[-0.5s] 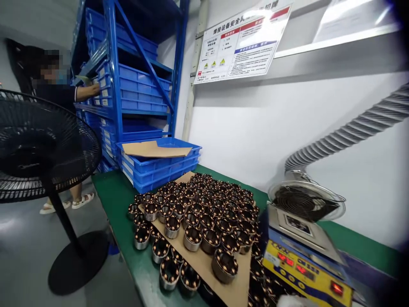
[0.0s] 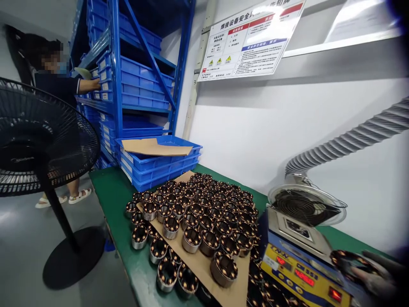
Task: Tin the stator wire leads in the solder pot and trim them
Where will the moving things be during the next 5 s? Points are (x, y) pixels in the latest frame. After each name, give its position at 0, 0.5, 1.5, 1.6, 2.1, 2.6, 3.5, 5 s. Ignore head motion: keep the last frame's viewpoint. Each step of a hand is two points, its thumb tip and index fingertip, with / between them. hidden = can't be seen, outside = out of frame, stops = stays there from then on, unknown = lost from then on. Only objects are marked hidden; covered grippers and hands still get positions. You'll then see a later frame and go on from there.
copper-wound stator ring: (286, 291) (286, 291) (286, 291) (286, 291) (286, 291) (287, 289) outside outside

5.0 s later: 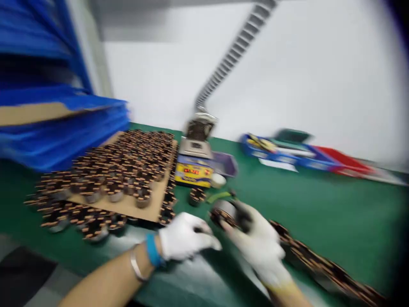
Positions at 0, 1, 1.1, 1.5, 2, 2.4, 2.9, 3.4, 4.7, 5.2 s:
copper-wound stator ring: (224, 214) (248, 213) (248, 212) (232, 205) (205, 129) (198, 132) (204, 126) (178, 196) (202, 137) (202, 137)
copper-wound stator ring: (197, 196) (197, 196) (197, 196) (197, 196) (197, 196) (197, 196) (197, 196) hidden (198, 214) (198, 219)
left hand: (221, 252)/(217, 255) (218, 231)/(197, 239) (215, 221)/(201, 232) (221, 221)/(209, 223) (225, 243)/(220, 221) (221, 240)/(219, 221) (217, 230)/(208, 205) (193, 203)/(183, 188) (207, 216)/(199, 210) (198, 219)/(195, 215)
right hand: (225, 221)/(230, 202) (230, 218)/(240, 201) (232, 217)/(241, 200) (220, 212)/(229, 195) (201, 137)/(207, 124) (198, 142)/(201, 129) (200, 135)/(208, 123) (175, 206)/(183, 188) (199, 142)/(203, 131) (199, 142)/(203, 131)

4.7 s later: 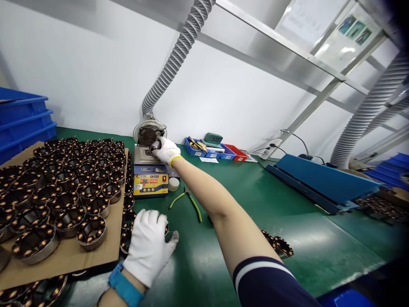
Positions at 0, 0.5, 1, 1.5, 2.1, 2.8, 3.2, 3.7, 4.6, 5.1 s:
copper-wound stator ring: (157, 146) (157, 146) (157, 145) (247, 184) (303, 255) (297, 253) stops
copper-wound stator ring: (162, 227) (162, 231) (165, 237) (178, 253) (176, 245) (174, 235) (187, 221) (186, 221) (167, 139) (155, 141)
left hand: (172, 229)/(164, 224) (163, 234)/(159, 230) (165, 245)/(165, 235) (181, 256)/(177, 229) (198, 255)/(179, 236) (183, 244)/(176, 235) (175, 225)/(166, 223) (187, 233)/(168, 228) (192, 250)/(182, 238) (185, 257)/(184, 239)
right hand: (154, 150)/(156, 139) (154, 151)/(156, 139) (154, 150)/(157, 139) (252, 176)/(242, 174) (296, 237)/(294, 231) (185, 243)/(181, 212) (196, 229)/(194, 204) (194, 228)/(192, 205) (164, 143)/(167, 138) (154, 148)/(156, 143)

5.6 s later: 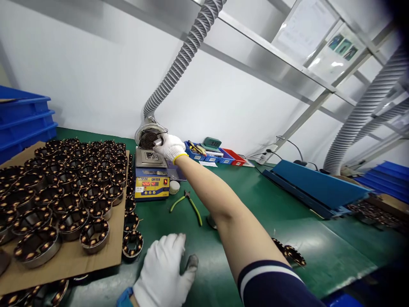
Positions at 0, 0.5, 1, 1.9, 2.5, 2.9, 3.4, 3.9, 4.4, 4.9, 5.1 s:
copper-wound stator ring: (158, 142) (159, 225) (172, 192) (159, 148) (158, 148) (168, 146) (258, 255) stops
copper-wound stator ring: (132, 245) (132, 245) (142, 241) (158, 234) (157, 233) (157, 233) (163, 235) (170, 236) (179, 224) (184, 219) (184, 218)
left hand: (186, 255)/(184, 236) (168, 232)/(154, 215) (173, 236)/(158, 213) (167, 249)/(163, 239) (166, 247)/(159, 234) (158, 245)/(157, 237) (179, 240)/(164, 235) (181, 242)/(170, 217) (181, 241)/(177, 246) (183, 227)/(176, 235) (171, 229)/(163, 232)
right hand: (156, 147)/(158, 143) (160, 230)/(160, 206) (169, 191)/(168, 186) (156, 153)/(158, 143) (156, 152)/(158, 145) (163, 148)/(165, 144) (262, 252)/(257, 250) (179, 241)/(171, 223) (180, 233)/(180, 209) (185, 229)/(186, 205) (186, 226)/(187, 204)

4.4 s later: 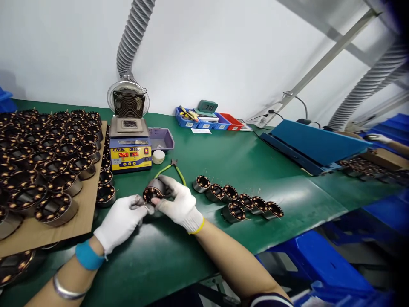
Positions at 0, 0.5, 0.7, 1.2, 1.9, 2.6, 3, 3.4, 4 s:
copper-wound stator ring: (154, 193) (160, 187) (161, 186) (139, 100) (126, 107) (115, 146) (110, 199) (129, 172) (131, 112)
copper-wound stator ring: (105, 194) (105, 194) (105, 194) (105, 194) (105, 194) (105, 194) (105, 194) (110, 195) (116, 197)
left hand: (151, 209)/(150, 212) (149, 196)/(147, 203) (134, 199)/(130, 202) (164, 225)/(161, 224) (158, 222)/(157, 215) (132, 196)/(121, 177) (135, 199)/(130, 186) (137, 197)/(119, 175) (141, 208)/(138, 190)
right hand: (151, 201)/(156, 178) (155, 197)/(162, 174) (156, 194)/(162, 173) (135, 108)/(143, 98) (128, 116)/(131, 106) (115, 146)/(128, 133) (125, 177)/(127, 198) (135, 176)/(133, 165) (131, 120)/(134, 109)

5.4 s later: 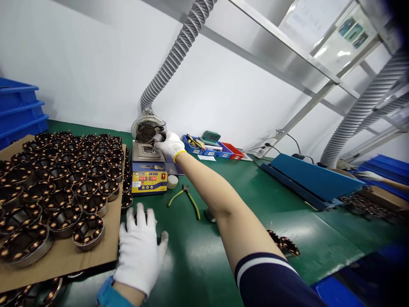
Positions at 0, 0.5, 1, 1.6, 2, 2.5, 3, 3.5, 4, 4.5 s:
copper-wound stator ring: (159, 138) (256, 233) (278, 255) (277, 256) (277, 256) (277, 256) (277, 256) (277, 256) hidden hidden
copper-wound stator ring: hidden (161, 235) (163, 233) (168, 228) (177, 219) (182, 219) (181, 221) (184, 215) (182, 164) (152, 138)
left hand: (158, 229)/(149, 209) (164, 236)/(161, 222) (178, 245)/(165, 232) (172, 236)/(166, 211) (172, 243)/(171, 247) (183, 229)/(177, 237) (190, 234)/(172, 243) (180, 223)/(169, 239) (178, 223)/(169, 221) (180, 246)/(176, 226)
right hand: (156, 144)/(158, 136) (258, 231)/(243, 224) (277, 249)/(280, 249) (169, 238)/(167, 214) (178, 230)/(180, 205) (182, 231)/(185, 205) (181, 233)/(181, 207) (183, 226)/(186, 202) (179, 171)/(186, 155) (150, 147)/(152, 134)

